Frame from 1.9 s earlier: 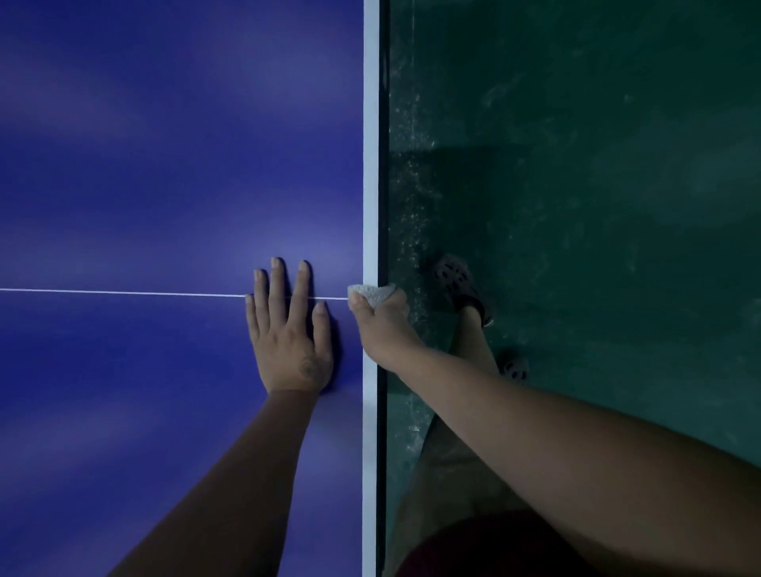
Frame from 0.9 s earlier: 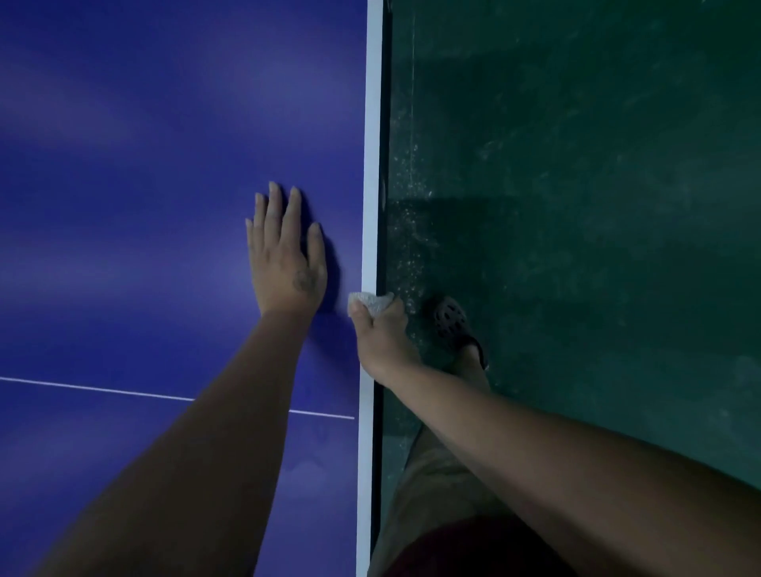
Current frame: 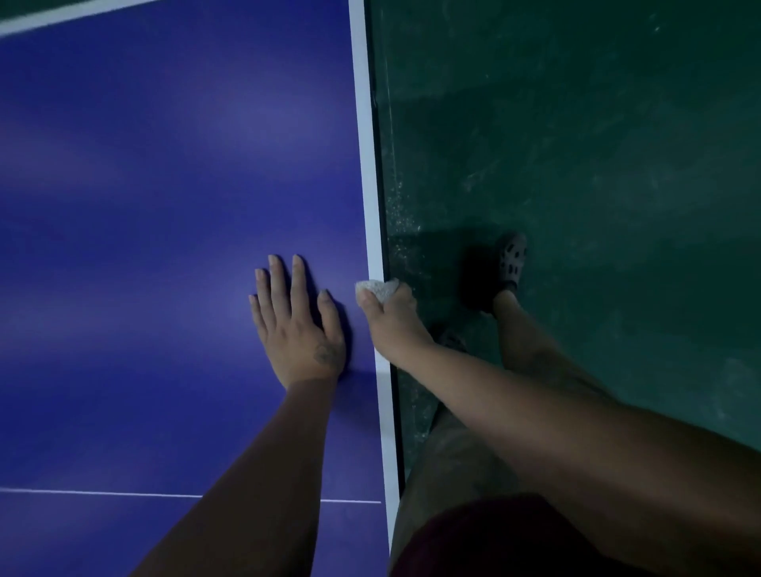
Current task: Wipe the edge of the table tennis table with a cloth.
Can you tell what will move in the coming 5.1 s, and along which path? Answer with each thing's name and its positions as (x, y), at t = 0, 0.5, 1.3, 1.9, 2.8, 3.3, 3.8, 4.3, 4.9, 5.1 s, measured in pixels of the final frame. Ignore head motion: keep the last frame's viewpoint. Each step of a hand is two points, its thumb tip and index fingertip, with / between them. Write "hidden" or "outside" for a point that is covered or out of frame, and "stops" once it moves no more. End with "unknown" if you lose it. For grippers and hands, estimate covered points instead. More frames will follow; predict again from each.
small white cloth: (379, 289) (378, 285) (374, 229) (364, 84) outside (362, 32) (365, 38) outside (262, 0) outside
left hand: (315, 293)/(286, 260) (315, 293)/(286, 260) (295, 64)/(272, 44) (295, 59)/(273, 31) (287, 62)/(272, 27) (288, 65)/(271, 30) (285, 64)/(256, 30) (282, 64)/(249, 39) (247, 65)/(205, 72) (201, 45)/(168, 70)
right hand: (363, 288)/(389, 286) (360, 286)/(389, 274) (352, 216)/(380, 227) (349, 69)/(371, 96) outside (337, 24)/(355, 45) (344, 34)/(375, 29) outside outside/(274, 5) outside

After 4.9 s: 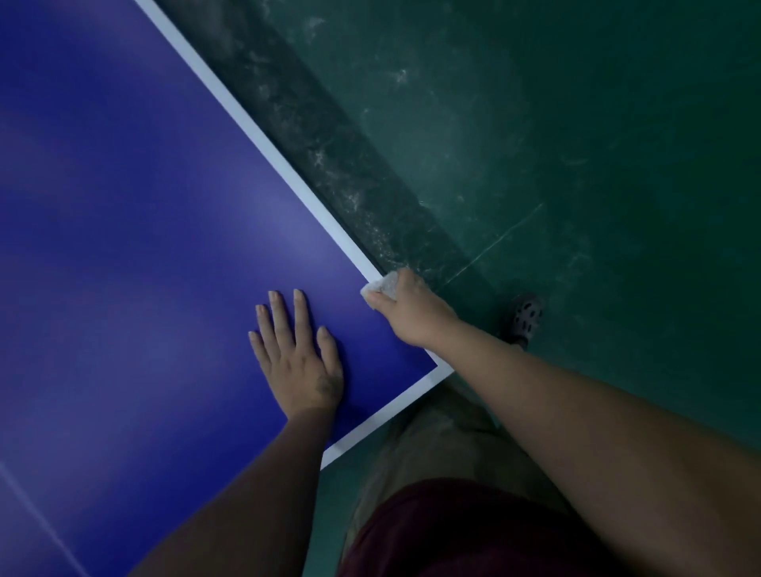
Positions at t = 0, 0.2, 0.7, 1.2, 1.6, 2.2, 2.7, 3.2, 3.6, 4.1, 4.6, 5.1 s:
small white cloth: (383, 285) (406, 314) (356, 259) (381, 284) (385, 287) (347, 242) (271, 151) (268, 145) (234, 105) (188, 54) (146, 7) outside
left hand: (315, 329)/(289, 295) (301, 287)/(267, 265) (297, 272)/(258, 257) (298, 272)/(260, 256) (299, 272)/(260, 256) (300, 275)/(259, 260) (249, 217)/(213, 207) (175, 105)/(135, 100) (176, 111)/(133, 100) (178, 115)/(137, 105) (101, 20)/(75, 17) outside
right hand: (367, 290)/(395, 280) (392, 325)/(410, 293) (342, 264)/(366, 257) (361, 290)/(368, 304) (369, 294)/(390, 283) (324, 241)/(347, 226) (235, 143)/(282, 173) (233, 136)/(271, 160) (204, 98)/(243, 100) (153, 47)/(198, 68) outside/(169, 16) outside

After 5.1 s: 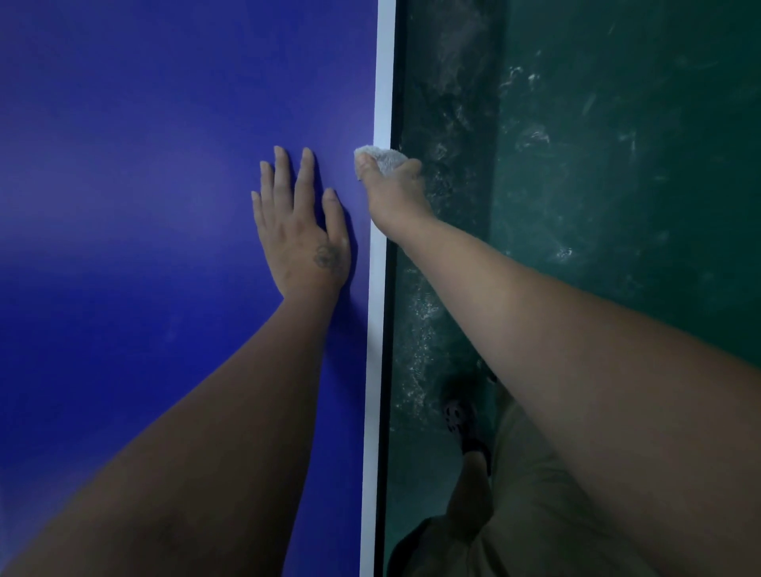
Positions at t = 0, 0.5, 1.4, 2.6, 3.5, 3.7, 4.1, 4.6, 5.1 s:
small white cloth: (382, 158) (384, 205) (386, 123) outside outside outside outside outside outside
left hand: (321, 190)/(298, 152) (319, 191)/(296, 152) (318, 194)/(295, 153) outside outside outside outside outside outside
right hand: (362, 150)/(399, 166) (352, 194)/(392, 200) (358, 104)/(390, 130) outside outside outside outside outside outside

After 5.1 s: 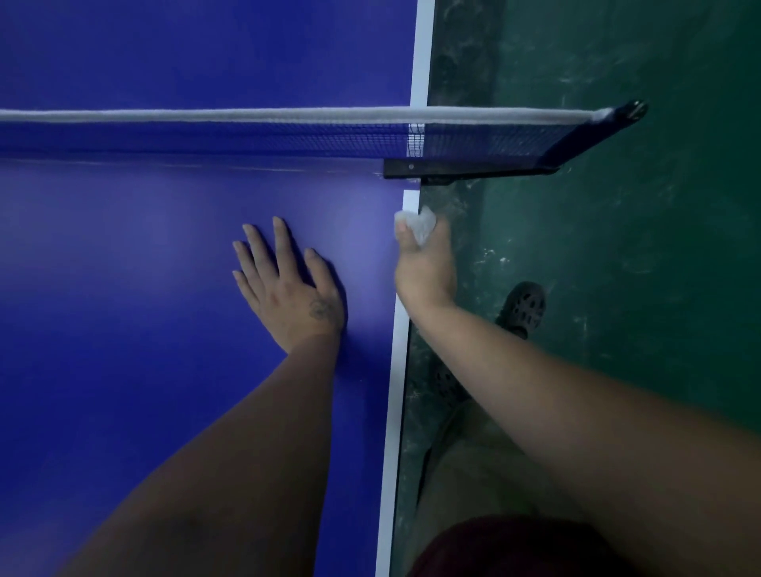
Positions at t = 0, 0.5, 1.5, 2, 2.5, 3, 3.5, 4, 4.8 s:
small white cloth: (417, 224) (345, 218) (435, 247) (602, 349) outside outside outside (479, 57) (426, 11)
left hand: (302, 252)/(268, 223) (301, 252)/(269, 225) (306, 255)/(272, 224) (388, 350)/(367, 300) (605, 360)/(588, 287) outside outside outside outside
right hand: (406, 218)/(424, 212) (371, 238)/(349, 190) (432, 243)/(431, 234) (612, 342)/(595, 333) outside/(751, 268) outside outside (484, 34)/(487, 65) outside/(437, 11)

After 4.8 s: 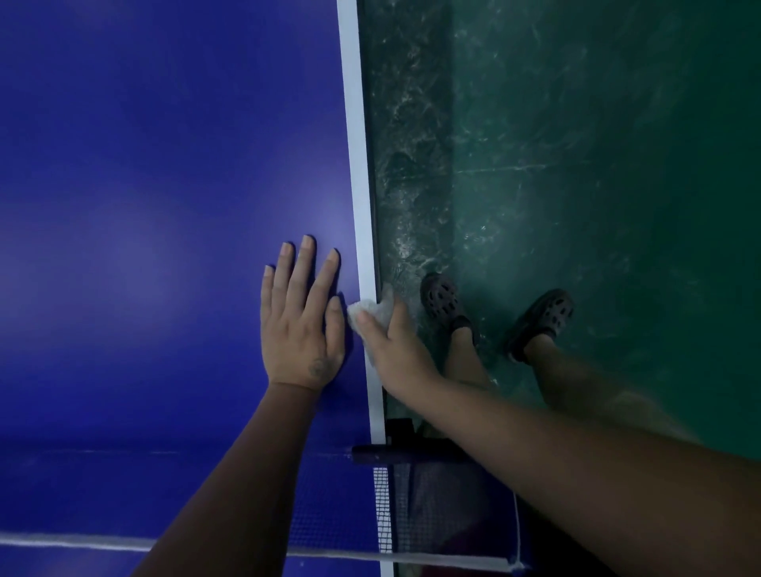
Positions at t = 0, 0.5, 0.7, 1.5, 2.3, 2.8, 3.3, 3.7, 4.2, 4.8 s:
small white cloth: (372, 312) (368, 262) (373, 325) (367, 192) outside outside outside outside outside outside
left hand: (327, 293)/(323, 249) (317, 296)/(320, 249) (319, 295)/(320, 249) (311, 71)/(295, 31) (284, 41)/outside (284, 37)/outside (286, 41)/outside outside outside outside
right hand: (351, 306)/(383, 284) (352, 259)/(381, 239) (358, 324)/(391, 289) (349, 183)/(379, 172) outside outside outside outside outside outside

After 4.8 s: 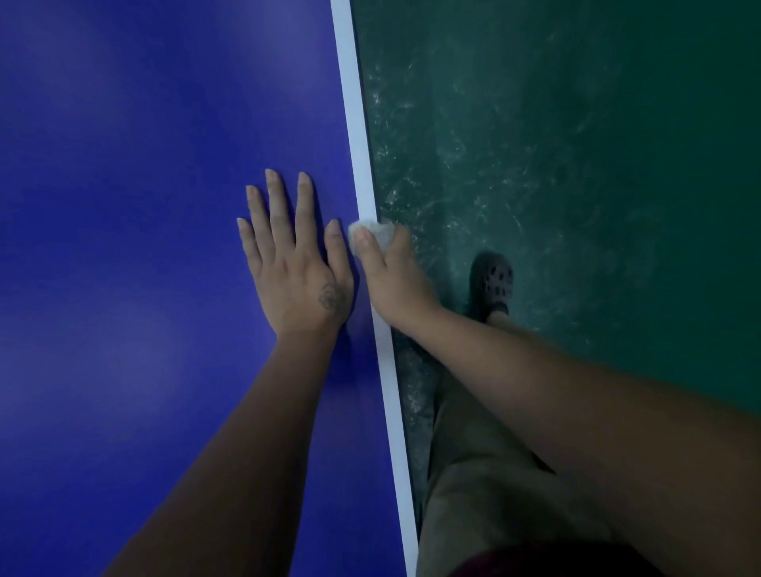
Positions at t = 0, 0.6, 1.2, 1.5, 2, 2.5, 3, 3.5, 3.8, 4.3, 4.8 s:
small white cloth: (373, 234) (363, 164) (350, 84) (355, 109) outside outside outside outside outside outside outside
left hand: (323, 221)/(289, 177) (322, 223)/(273, 182) outside outside outside outside outside outside outside outside outside
right hand: (359, 226)/(381, 227) (347, 153)/(376, 153) (337, 64)/(367, 82) (340, 83)/(375, 93) outside outside outside outside outside outside outside

